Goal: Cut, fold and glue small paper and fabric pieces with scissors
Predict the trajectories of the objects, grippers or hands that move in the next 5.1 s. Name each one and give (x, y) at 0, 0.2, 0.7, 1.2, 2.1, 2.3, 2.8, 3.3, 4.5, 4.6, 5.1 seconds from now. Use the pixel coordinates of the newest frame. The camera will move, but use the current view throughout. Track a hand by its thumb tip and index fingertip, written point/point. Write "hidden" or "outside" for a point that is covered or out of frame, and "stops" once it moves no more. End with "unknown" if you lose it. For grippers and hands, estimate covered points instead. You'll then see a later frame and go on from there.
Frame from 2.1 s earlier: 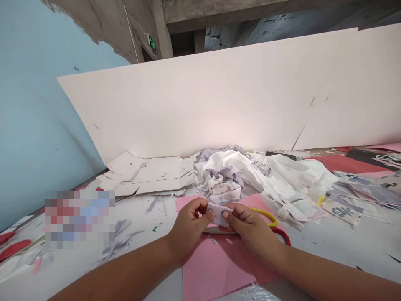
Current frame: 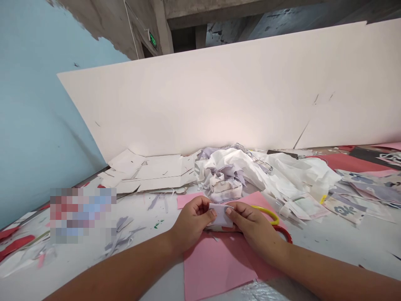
small lavender paper piece: (221, 215) (220, 215) (218, 216) (221, 215) (220, 215) (212, 206) (211, 209) (209, 206) (221, 215) (222, 214) (224, 214)
left hand: (217, 210)/(212, 213) (217, 211)/(213, 212) (213, 208)/(209, 213) (224, 220)/(221, 215) (222, 217)/(215, 214) (211, 205)/(207, 206) (212, 208)/(208, 207) (209, 205)/(204, 205) (224, 217)/(216, 215) (222, 216)/(216, 215) (218, 211)/(214, 213)
right hand: (226, 207)/(226, 216) (225, 208)/(223, 214) (225, 209)/(223, 216) (223, 208)/(227, 215) (224, 209)/(227, 212) (229, 215)/(231, 200) (227, 214)/(230, 200) (233, 209)/(233, 209) (223, 220)/(226, 221) (224, 216)/(227, 218) (229, 209)/(231, 208)

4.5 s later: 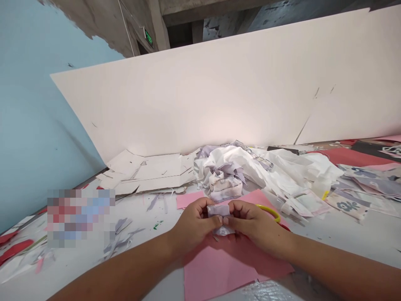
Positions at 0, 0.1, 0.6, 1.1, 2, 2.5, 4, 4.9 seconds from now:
small lavender paper piece: (220, 215) (222, 214) (224, 214) (223, 212) (221, 216) (220, 221) (208, 200) (220, 207)
scissors with red and yellow handles: (269, 214) (269, 214) (269, 214) (269, 214) (269, 214) (269, 214) (244, 226) (276, 217)
left hand: (223, 217)/(215, 215) (221, 216)/(216, 215) (217, 211)/(214, 213) (215, 212)/(213, 211) (218, 217)/(212, 214) (220, 222)/(220, 214) (209, 197)/(207, 206) (217, 202)/(218, 211)
right hand: (222, 220)/(225, 221) (224, 216)/(227, 218) (229, 209)/(231, 208) (233, 210)/(231, 209) (228, 212)/(231, 219) (226, 220)/(225, 220) (255, 226)/(249, 220) (230, 216)/(227, 215)

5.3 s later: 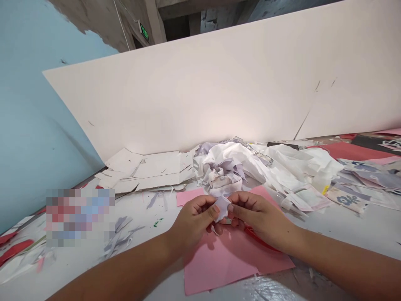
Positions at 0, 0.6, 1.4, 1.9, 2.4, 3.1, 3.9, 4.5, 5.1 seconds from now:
small lavender paper piece: (222, 208) (221, 219) (228, 225) (228, 223) (209, 197) (186, 179) (194, 186) (200, 194) (202, 196)
scissors with red and yellow handles: (248, 230) (248, 230) (248, 230) (248, 230) (244, 221) (250, 187) (240, 204) (240, 206) (240, 209)
left hand: (220, 204)/(223, 210) (220, 204)/(222, 219) (231, 217)/(228, 226) (229, 218)/(222, 225) (210, 196)/(211, 203) (185, 176)/(185, 180) (194, 182)/(195, 187) (201, 188)/(201, 195) (203, 190)/(203, 197)
right hand: (227, 206)/(231, 213) (227, 212)/(230, 223) (227, 206)/(233, 220) (226, 208)/(234, 221) (252, 220)/(249, 214) (241, 201)/(248, 203) (242, 235)/(246, 214) (236, 235)/(244, 216) (235, 232)/(245, 220)

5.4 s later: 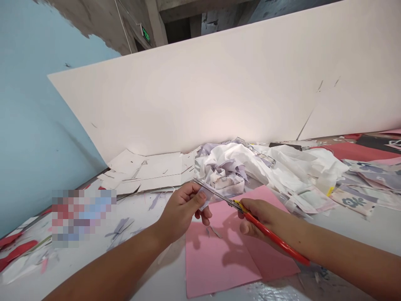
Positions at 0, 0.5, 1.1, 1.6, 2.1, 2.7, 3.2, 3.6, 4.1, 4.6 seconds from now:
small lavender paper piece: (204, 196) (204, 196) (204, 196) (204, 196) (203, 198) (205, 198) (226, 223) (229, 218) (228, 213) (227, 221)
scissors with red and yellow handles: (242, 211) (243, 211) (243, 212) (243, 211) (244, 212) (245, 198) (246, 197) (254, 192) (258, 192) (251, 196)
left hand: (205, 192)/(205, 201) (204, 191)/(203, 200) (203, 190)/(203, 201) (202, 189)/(202, 199) (202, 190)/(201, 201) (204, 191)/(203, 202) (229, 213)/(224, 226) (228, 218)/(223, 223) (224, 215)/(218, 218) (234, 222)/(228, 232)
right hand: (235, 228)/(251, 223) (235, 223)/(250, 227) (235, 223)/(250, 228) (236, 222)/(248, 229) (237, 222)/(263, 229) (239, 196)/(260, 220) (230, 221)/(236, 218) (236, 211)/(241, 208) (238, 207)/(244, 205) (235, 215)/(239, 213)

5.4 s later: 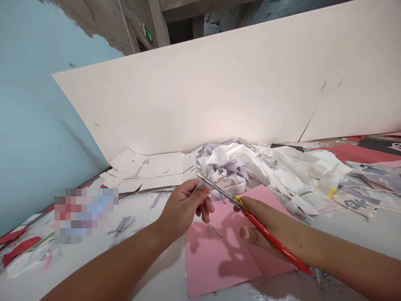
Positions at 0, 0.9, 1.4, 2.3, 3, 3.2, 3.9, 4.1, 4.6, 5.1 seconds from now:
small lavender paper piece: (204, 186) (206, 190) (206, 189) (207, 193) (222, 220) (228, 215) (227, 213) (227, 212) (227, 213) (229, 228)
scissors with red and yellow handles: (244, 209) (245, 212) (245, 211) (244, 207) (243, 200) stops
left hand: (208, 187)/(206, 198) (211, 191)/(210, 202) (210, 190)/(210, 200) (212, 193)/(211, 203) (232, 225)/(222, 219) (227, 216)/(224, 220) (224, 217)/(220, 221) (223, 214)/(218, 221) (221, 217)/(218, 221) (226, 229)/(223, 230)
right hand: (235, 230)/(235, 217) (235, 223)/(248, 228) (235, 222)/(256, 226) (241, 212)/(260, 219) (230, 214)/(233, 227) (231, 207)/(239, 219) (231, 204)/(236, 218) (231, 204)/(236, 217) (232, 205)/(236, 218) (230, 219)/(235, 227)

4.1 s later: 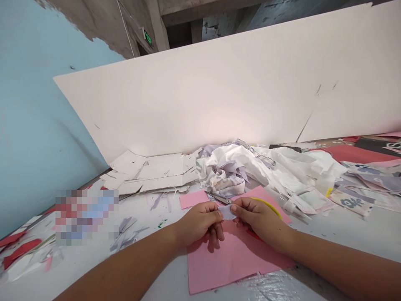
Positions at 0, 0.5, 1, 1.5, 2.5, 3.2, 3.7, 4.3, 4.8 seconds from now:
small lavender paper piece: (227, 212) (227, 213) (228, 228) (228, 208) (226, 216) (205, 192) (195, 187) (196, 179) (197, 173)
scissors with red and yellow handles: (241, 200) (241, 200) (241, 200) (241, 200) (241, 200) (241, 204) (242, 194) (238, 208) (234, 211)
left hand: (222, 214)/(218, 221) (221, 217)/(218, 221) (226, 229)/(223, 230) (226, 210)/(224, 216) (226, 211)/(222, 222) (208, 195)/(207, 206) (199, 188)/(197, 198) (199, 182)/(200, 193) (201, 176)/(202, 189)
right hand: (231, 204)/(236, 217) (231, 205)/(235, 218) (230, 218)/(234, 227) (227, 214)/(234, 222) (228, 224)/(226, 234) (246, 214)/(251, 214) (251, 209)/(258, 208) (236, 231)/(238, 224) (234, 233)/(228, 226)

